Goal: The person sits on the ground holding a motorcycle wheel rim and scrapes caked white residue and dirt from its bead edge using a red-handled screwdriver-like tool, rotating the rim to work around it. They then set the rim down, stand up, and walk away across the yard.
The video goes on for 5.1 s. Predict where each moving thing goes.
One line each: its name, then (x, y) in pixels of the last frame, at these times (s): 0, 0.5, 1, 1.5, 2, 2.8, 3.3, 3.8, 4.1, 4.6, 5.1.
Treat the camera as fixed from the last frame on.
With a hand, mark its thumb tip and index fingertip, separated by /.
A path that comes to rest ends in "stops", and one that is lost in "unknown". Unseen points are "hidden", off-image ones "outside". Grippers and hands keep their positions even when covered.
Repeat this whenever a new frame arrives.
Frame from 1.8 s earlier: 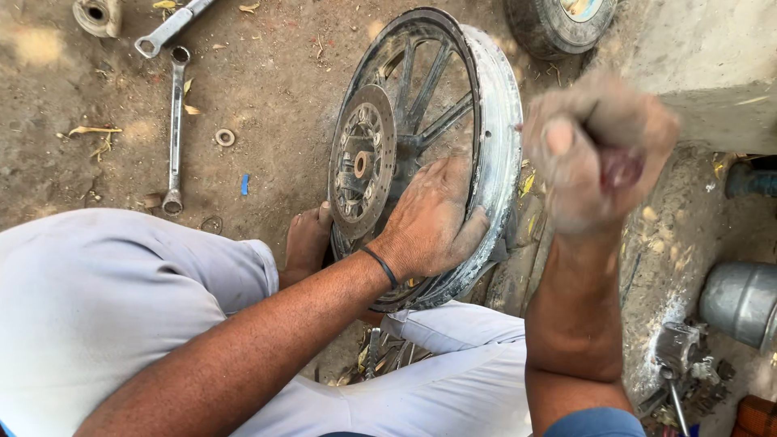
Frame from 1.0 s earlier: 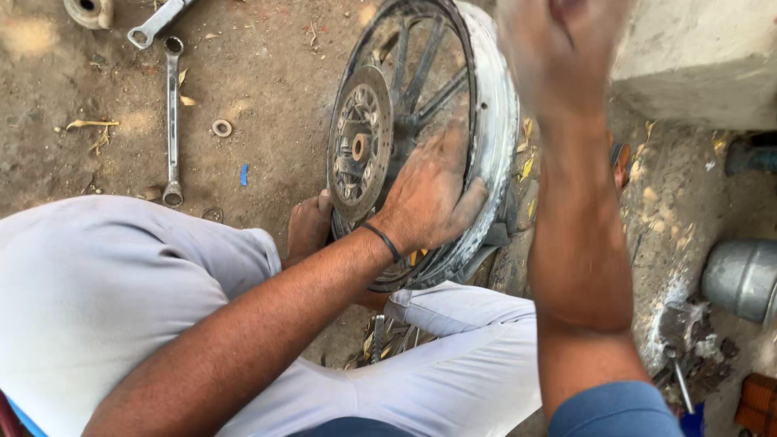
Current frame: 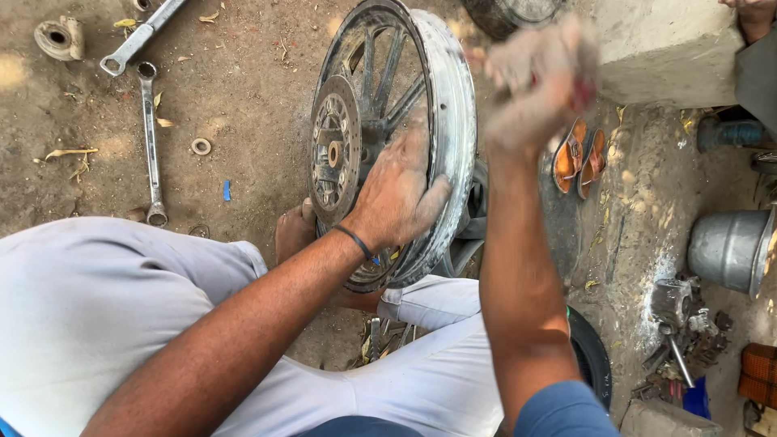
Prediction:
motorcycle wheel rim: (395, 143) (399, 139) (403, 139) (401, 142) (402, 144) (421, 144) (425, 155) (417, 152) stops
red-handled screwdriver: (546, 83) (541, 136) (541, 162) (514, 105) (532, 122) (489, 142) (546, 109) (558, 26) (527, 56) outside (581, 110)
left hand: (441, 179)/(415, 107) (438, 179)/(417, 97) (435, 179)/(411, 97) (434, 180)/(408, 101) (430, 179)/(406, 99) stops
right hand: (558, 44)/(544, 83) (597, 113)/(557, 143) (597, 140)/(556, 164) (551, 103)/(517, 132) (566, 63)/(543, 105) (538, 144)/(507, 163) (566, 19)/(511, 66) outside/(512, 26) outside/(488, 22) outside/(501, 8) (620, 24)/(539, 67)

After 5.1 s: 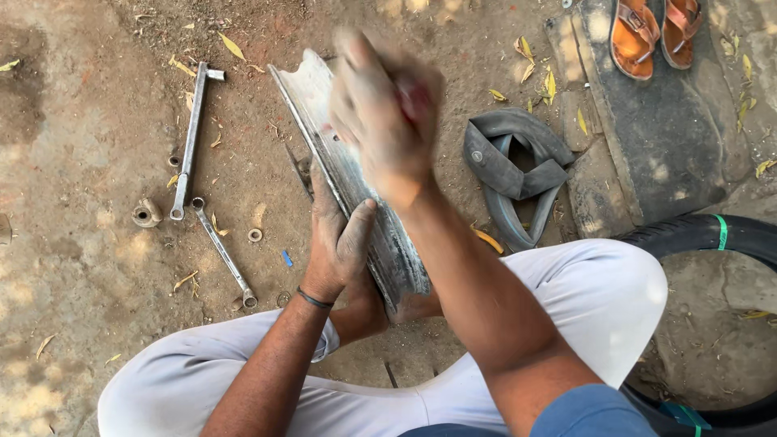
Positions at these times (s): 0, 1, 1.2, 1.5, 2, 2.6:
motorcycle wheel rim: (352, 185) (345, 188) (341, 191) (344, 195) (351, 203) (355, 217)
red-handled screwdriver: (401, 103) (358, 148) (377, 170) (401, 177) (384, 176) (404, 251)
left hand: (368, 206)/(323, 148) (299, 188)/(325, 153) (294, 189)/(316, 158) (302, 195)/(315, 156) (302, 189)/(316, 153) (336, 230)/(358, 223)
right hand: (348, 24)/(339, 91) (356, 93)/(351, 127) (387, 112)/(373, 143) (422, 155)/(392, 179) (434, 154)/(396, 191) (425, 234)/(389, 220)

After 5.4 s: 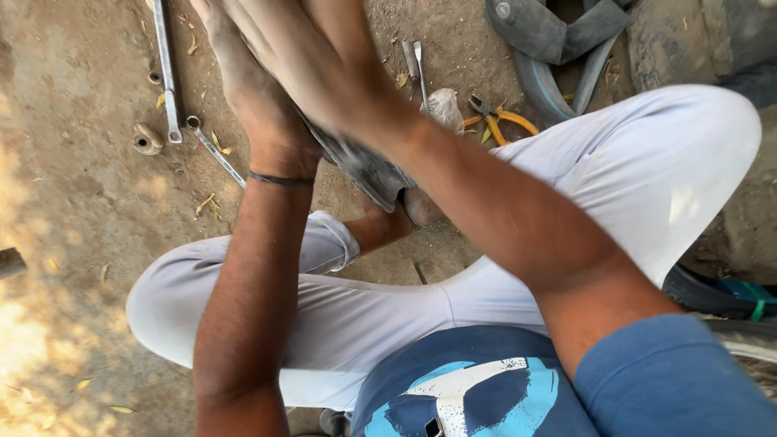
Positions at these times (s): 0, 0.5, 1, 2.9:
motorcycle wheel rim: (330, 131) (288, 39) (336, 137) (353, 161)
red-handled screwdriver: hidden (331, 82) hidden (294, 8)
left hand: (210, 24)/outside (246, 21)/(255, 8) outside outside
right hand: outside/(226, 21) (314, 92)/(304, 106) outside (264, 27)/(250, 54)

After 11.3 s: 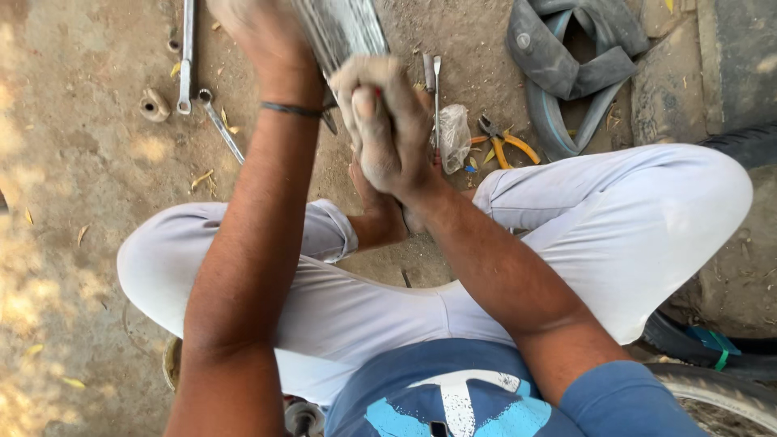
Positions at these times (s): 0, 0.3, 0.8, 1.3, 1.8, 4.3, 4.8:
motorcycle wheel rim: (346, 49) (325, 53) (341, 64) (362, 96) (337, 19) hidden hidden
red-handled screwdriver: (376, 92) (371, 80) (363, 57) (368, 62) (374, 66) (370, 91) (377, 123)
left hand: outside (325, 71)/(362, 48) (273, 2)/outside (285, 16)/outside (299, 12)/outside unknown
right hand: (365, 75)/(339, 69) (370, 38)/(341, 24) (355, 54)/(327, 62) unknown

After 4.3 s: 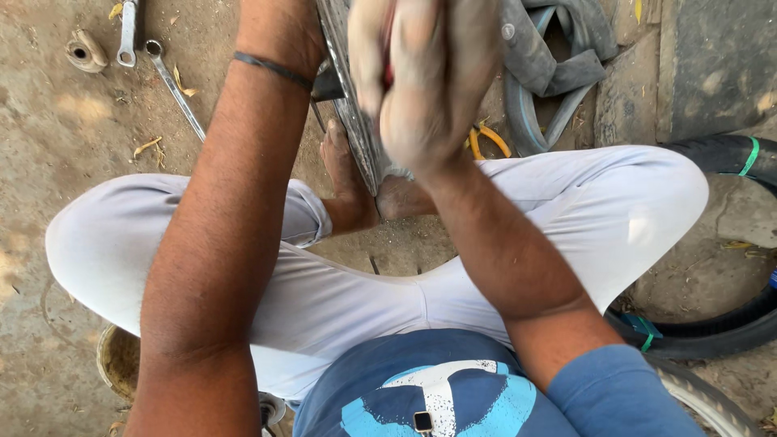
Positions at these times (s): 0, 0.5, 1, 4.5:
motorcycle wheel rim: hidden hidden (351, 44) (326, 1)
red-handled screwdriver: (388, 61) (397, 99) (398, 42) (622, 98)
right hand: (427, 15)/(391, 10) (413, 54)/(376, 43) outside outside/(715, 23)

